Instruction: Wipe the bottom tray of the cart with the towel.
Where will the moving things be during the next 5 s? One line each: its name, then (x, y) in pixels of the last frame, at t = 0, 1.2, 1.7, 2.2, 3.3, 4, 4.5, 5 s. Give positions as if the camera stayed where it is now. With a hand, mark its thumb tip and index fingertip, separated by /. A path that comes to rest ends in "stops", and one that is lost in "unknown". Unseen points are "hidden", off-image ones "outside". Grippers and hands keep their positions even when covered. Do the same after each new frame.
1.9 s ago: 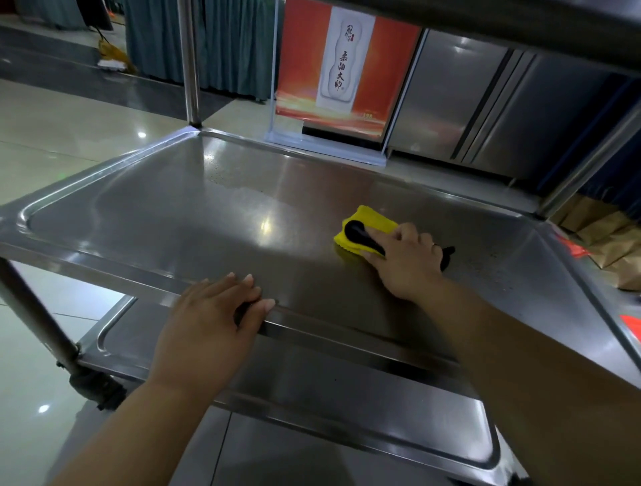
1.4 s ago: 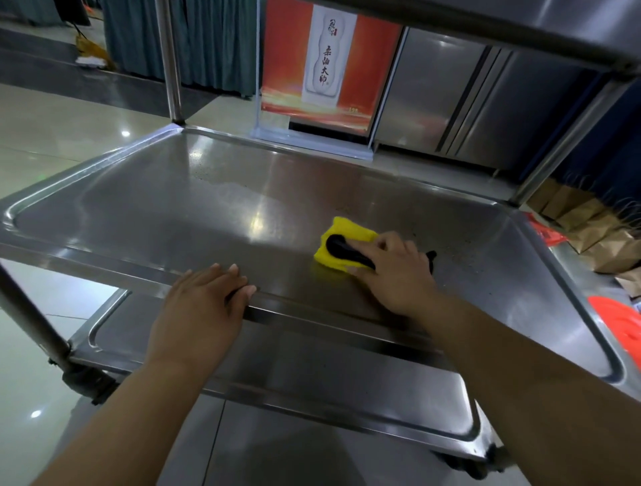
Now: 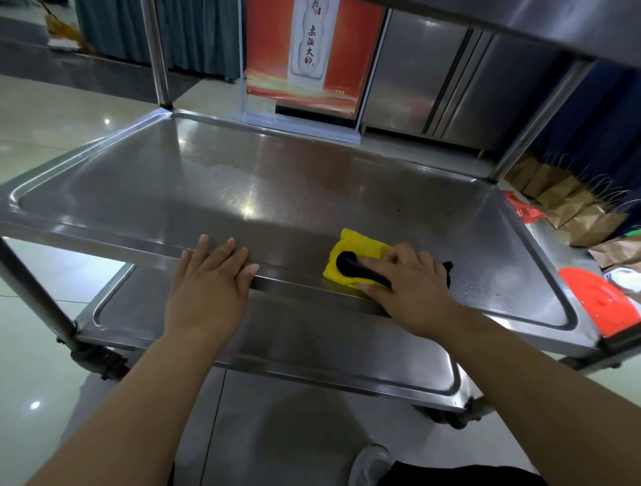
yellow towel with black handheld tool: (363, 263) (326, 257) (292, 239) (346, 254) (364, 202) (365, 194) (362, 193) (348, 196)
stainless steel wheeled cart: (285, 207) (271, 199) (274, 196) (283, 197) (295, 192) (287, 191) stops
left hand: (249, 259)/(245, 240) (258, 281)/(257, 265) (239, 252)/(230, 225) (256, 247)/(244, 226) (315, 260)/(301, 259) (308, 258)/(296, 267) (301, 256)/(295, 260) (302, 257)/(296, 260)
right hand: (359, 278)/(352, 250) (319, 275)/(322, 253) (280, 255)/(286, 234) (347, 276)/(336, 241) (353, 209)/(355, 197) (350, 198)/(361, 185) (353, 196)/(357, 182) (344, 199)/(345, 187)

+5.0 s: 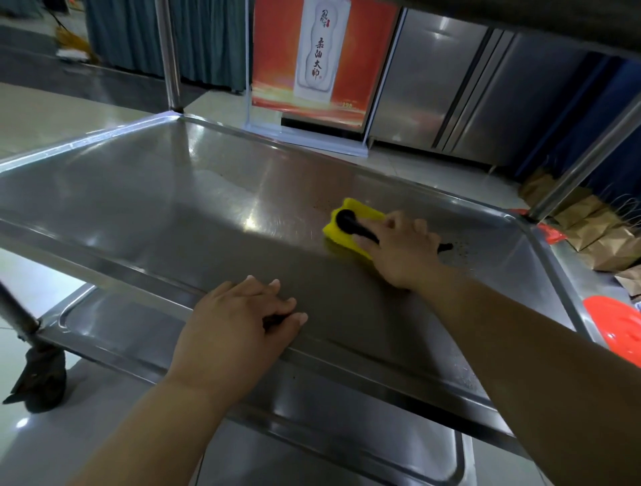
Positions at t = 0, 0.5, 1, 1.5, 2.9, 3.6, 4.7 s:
yellow towel with black handheld tool: (361, 227) (334, 240) (412, 256) (442, 288) (414, 362) (527, 395) (529, 362)
stainless steel wheeled cart: (286, 228) (289, 229) (295, 234) (295, 238) (281, 243) (303, 241) (304, 231)
left hand: (302, 318)/(294, 315) (304, 320)/(294, 317) (332, 334)/(310, 293) (318, 338)/(317, 318) (317, 355)/(310, 314) (344, 363)/(312, 311) (398, 358)/(380, 322)
right hand: (356, 232)/(356, 216) (326, 249)/(321, 228) (398, 265)/(402, 250) (435, 297)/(433, 268) (405, 395)/(395, 337) (511, 431)/(509, 372) (523, 389)/(516, 353)

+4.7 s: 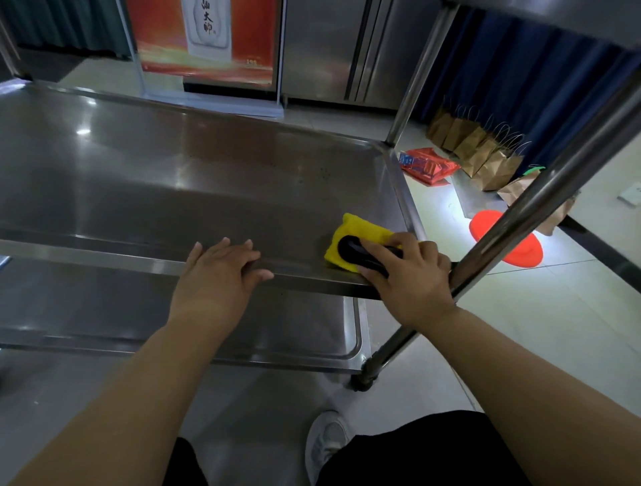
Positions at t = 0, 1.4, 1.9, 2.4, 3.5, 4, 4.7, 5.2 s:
yellow towel with black handheld tool: (368, 248) (324, 219) (320, 207) (353, 188) (332, 176) (311, 185) (384, 201) (392, 203)
stainless steel wheeled cart: (165, 175) (178, 172) (174, 173) (183, 170) (189, 170) (189, 172) (183, 172) (192, 170)
left hand: (269, 264)/(258, 243) (290, 266)/(280, 256) (284, 252)/(266, 239) (288, 248)/(276, 215) (277, 243)/(273, 230) (279, 244)/(277, 234) (293, 246)/(277, 234) (297, 242)/(282, 229)
right hand: (360, 265)/(364, 245) (318, 232)/(315, 208) (309, 219)/(310, 198) (333, 193)/(344, 178) (328, 183)/(327, 164) (309, 192)/(305, 172) (382, 210)/(380, 187) (390, 218)/(391, 193)

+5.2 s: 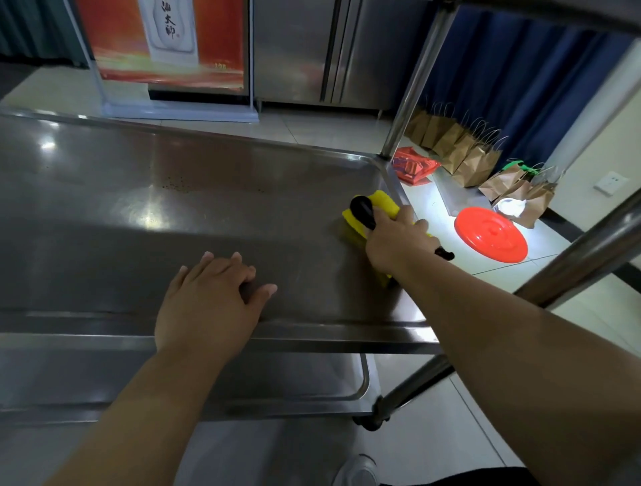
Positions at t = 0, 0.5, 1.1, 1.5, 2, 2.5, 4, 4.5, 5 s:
yellow towel with black handheld tool: (379, 220) (386, 243) (391, 288) (390, 269) (381, 228) (371, 222) (378, 230) (404, 232) (351, 235)
stainless steel wheeled cart: (135, 205) (147, 208) (138, 220) (139, 208) (166, 178) (199, 170) (203, 171) (202, 171) (192, 174)
left hand: (272, 281)/(255, 263) (279, 288)/(258, 259) (280, 306)/(257, 284) (290, 327)/(269, 300) (287, 278)/(278, 262) (304, 263)/(286, 262) (265, 275)/(264, 246) (275, 271)/(270, 245) (284, 259)/(274, 228)
right hand: (378, 237)/(377, 208) (396, 269)/(380, 230) (381, 317)/(379, 286) (380, 292)/(379, 272) (374, 244)/(371, 229) (375, 247)/(374, 221) (371, 266)/(382, 223) (395, 260)/(416, 222) (346, 269)/(361, 228)

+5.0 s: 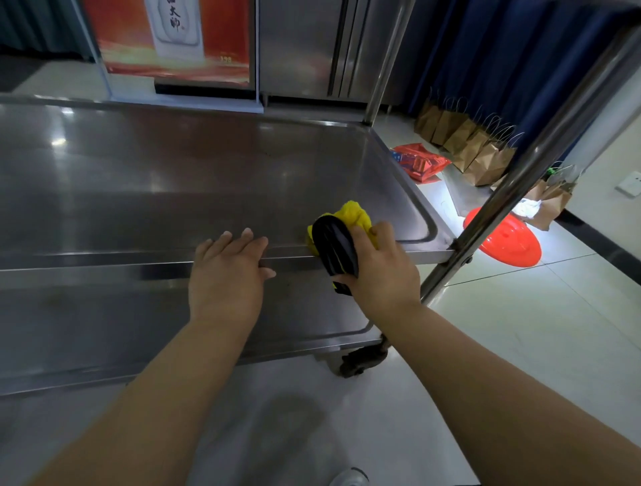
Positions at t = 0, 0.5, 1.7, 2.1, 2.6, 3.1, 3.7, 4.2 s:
yellow towel with black handheld tool: (342, 238) (364, 245) (313, 251) (288, 252) (309, 251) (235, 253) (285, 254) (268, 251)
stainless steel wheeled cart: (165, 170) (154, 176) (137, 177) (149, 178) (142, 180) (148, 184) (165, 186) (193, 184)
left hand: (267, 263)/(258, 229) (263, 271)/(265, 235) (210, 273)/(210, 253) (208, 280)/(204, 257) (140, 280)/(130, 249) (124, 280)/(119, 271) (142, 268)/(154, 249) (177, 269)/(185, 251)
right hand: (336, 276)/(353, 231) (356, 280)/(374, 232) (301, 284)/(303, 238) (282, 299)/(288, 245) (296, 280)/(307, 227) (223, 304)/(224, 246) (281, 287)/(285, 229) (258, 283)/(254, 228)

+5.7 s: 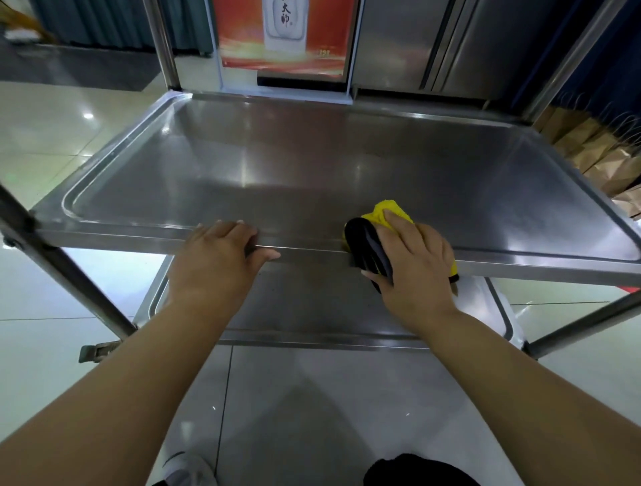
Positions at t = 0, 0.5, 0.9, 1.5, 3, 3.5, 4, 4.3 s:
yellow towel with black handheld tool: (383, 240) (380, 226) (370, 219) (389, 230) (337, 239) (301, 238) (305, 241) (260, 239)
stainless steel wheeled cart: (346, 165) (332, 156) (336, 153) (342, 158) (342, 166) (345, 167) (337, 170) (322, 168)
left hand: (278, 243)/(251, 238) (272, 230)/(254, 234) (287, 252)/(278, 242) (289, 240)/(275, 233) (211, 246)/(204, 239) (215, 248)/(208, 239) (157, 261)/(157, 247) (156, 264)/(159, 250)
right hand: (369, 276)/(375, 227) (369, 258)/(373, 209) (354, 246)/(359, 198) (373, 266)/(387, 216) (331, 278)/(337, 226) (287, 276)/(289, 226) (293, 277)/(298, 225) (249, 276)/(250, 227)

